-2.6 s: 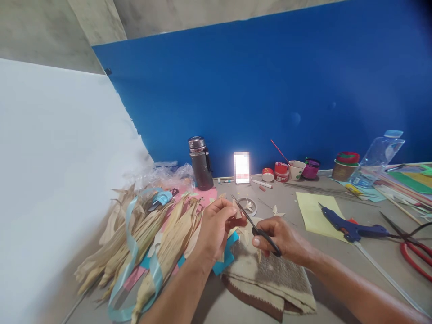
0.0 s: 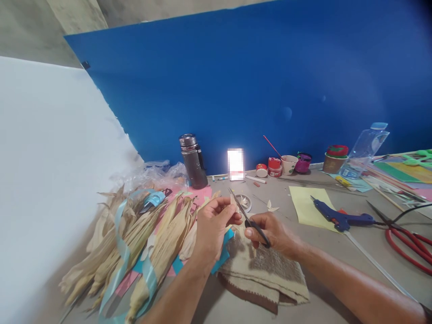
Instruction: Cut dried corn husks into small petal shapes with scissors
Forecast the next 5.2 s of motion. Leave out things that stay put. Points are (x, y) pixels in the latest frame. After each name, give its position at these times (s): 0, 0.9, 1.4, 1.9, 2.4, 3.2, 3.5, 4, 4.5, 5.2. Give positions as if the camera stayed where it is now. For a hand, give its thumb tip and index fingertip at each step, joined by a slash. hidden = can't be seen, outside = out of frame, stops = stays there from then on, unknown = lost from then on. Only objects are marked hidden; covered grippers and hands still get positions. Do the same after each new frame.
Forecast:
small black-handled scissors: (248, 221) (254, 211) (247, 225) (249, 226) (248, 221) (263, 199) (270, 204) (277, 249) (278, 250) (283, 255)
small corn husk petal: (234, 205) (240, 212) (227, 203) (226, 201) (230, 207) (238, 212) stops
left hand: (237, 205)/(235, 205) (241, 207)/(236, 213) (231, 203)/(229, 209) (230, 203)/(227, 209) (231, 204)/(229, 210) (240, 207)/(234, 211) (235, 215)/(232, 216) (236, 226)/(244, 223) (242, 232)/(248, 237) (244, 216)/(239, 214)
right hand: (242, 232)/(256, 245) (245, 220)/(253, 232) (240, 238)/(259, 241) (239, 236)/(262, 238) (240, 234)/(255, 240) (256, 210)/(259, 217) (266, 217)/(272, 216) (288, 265)/(288, 250) (294, 267)/(290, 249) (292, 272)/(294, 256)

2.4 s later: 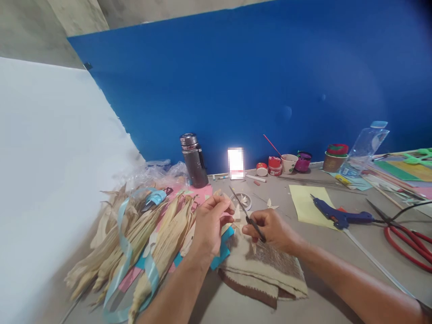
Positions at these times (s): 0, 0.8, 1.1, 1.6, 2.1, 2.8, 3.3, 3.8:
small black-handled scissors: (248, 219) (263, 197) (269, 203) (276, 247) (278, 247) (282, 252) (286, 253) (290, 240)
small corn husk petal: (230, 205) (238, 211) (238, 211) (238, 209) (239, 212) (237, 208) (260, 195) (264, 201)
left hand: (232, 201)/(229, 207) (240, 205)/(234, 209) (235, 213)/(232, 214) (236, 224)/(244, 221) (242, 230)/(248, 235) (244, 214)/(240, 212) (263, 198)/(261, 197) (239, 195)/(238, 202)
right hand: (240, 231)/(255, 237) (255, 208)/(259, 214) (266, 215)/(272, 214) (287, 262)/(288, 247) (293, 264)/(289, 246) (291, 269)/(293, 254) (293, 269)/(300, 257) (288, 252)/(303, 255)

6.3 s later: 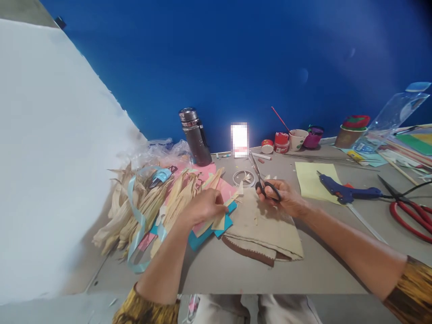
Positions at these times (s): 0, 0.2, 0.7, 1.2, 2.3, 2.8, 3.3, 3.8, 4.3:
small black-handled scissors: (261, 182) (257, 185) (254, 191) (265, 183) (262, 216) stops
dried corn husk strip: (219, 216) (221, 214) (244, 209) (241, 194) (251, 205) (250, 206) (244, 201) stops
left hand: (225, 207)/(219, 208) (226, 218)/(222, 214) (249, 202)/(245, 194) (238, 195)/(246, 197) (240, 201)/(250, 204) (255, 199)/(248, 209) (247, 194)/(243, 202) stops
right hand: (265, 190)/(259, 196) (259, 193)/(257, 200) (249, 214)/(248, 200) (256, 197)/(259, 193) (254, 203)/(254, 206) (253, 199)/(254, 207) (279, 175)/(273, 172) (277, 180)/(273, 178) (266, 177)/(264, 174)

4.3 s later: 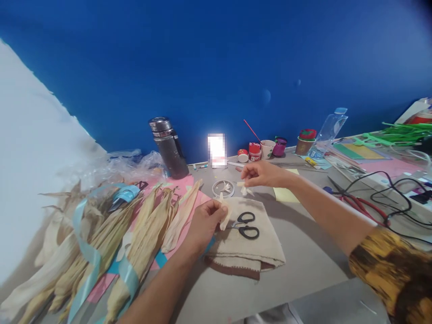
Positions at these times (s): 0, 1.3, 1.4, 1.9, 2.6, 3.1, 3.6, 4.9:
small black-handled scissors: (242, 226) (242, 226) (242, 226) (242, 226) (242, 226) (242, 226) (242, 226) (222, 218)
dried corn husk strip: (223, 216) (224, 211) (223, 211) (221, 208) (226, 209) (224, 209) (222, 211) (202, 200)
left hand: (230, 206)/(224, 215) (231, 207)/(226, 211) (229, 205)/(225, 209) (224, 203)/(223, 210) (228, 212)/(223, 215) (226, 213)/(221, 216) (226, 211)/(224, 215) (204, 195)/(202, 202)
right hand: (245, 186)/(243, 184) (227, 210)/(231, 214) (225, 208)/(231, 214) (225, 206)/(228, 211) (228, 204)/(230, 210) (227, 205)/(231, 211) (227, 207)/(231, 214) (220, 231)/(233, 234)

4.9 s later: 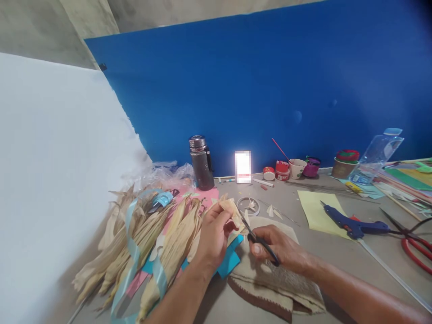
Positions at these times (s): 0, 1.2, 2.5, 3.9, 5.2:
small black-handled scissors: (252, 236) (254, 240) (271, 216) (256, 242) (267, 243)
dried corn husk strip: (233, 214) (234, 217) (248, 226) (241, 215) (245, 230)
left hand: (236, 209)/(233, 216) (240, 217)/(237, 223) (250, 224)/(246, 230) (241, 214)/(237, 221) (245, 225)/(242, 230)
right hand: (252, 249)/(263, 256) (252, 253)/(259, 270) (257, 233)/(255, 225) (252, 253)/(258, 264) (270, 257)/(270, 269)

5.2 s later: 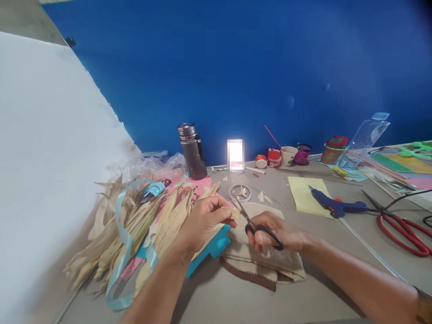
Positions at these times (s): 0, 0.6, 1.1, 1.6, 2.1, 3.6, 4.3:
small black-handled scissors: (253, 226) (264, 205) (247, 226) (248, 227) (258, 206) hidden (250, 226)
dried corn husk strip: (233, 215) (244, 214) (227, 209) (227, 206) (240, 217) (231, 205) (227, 211)
left hand: (233, 211)/(230, 216) (252, 215)/(248, 220) (230, 206)/(230, 211) (230, 204)/(230, 210) (244, 228)/(243, 231) (229, 202)/(228, 202) (228, 205)/(228, 210)
right hand: (255, 238)/(256, 250) (247, 220)/(252, 216) (245, 238)/(252, 246) (242, 240)/(256, 251) (246, 225)/(246, 218) unknown

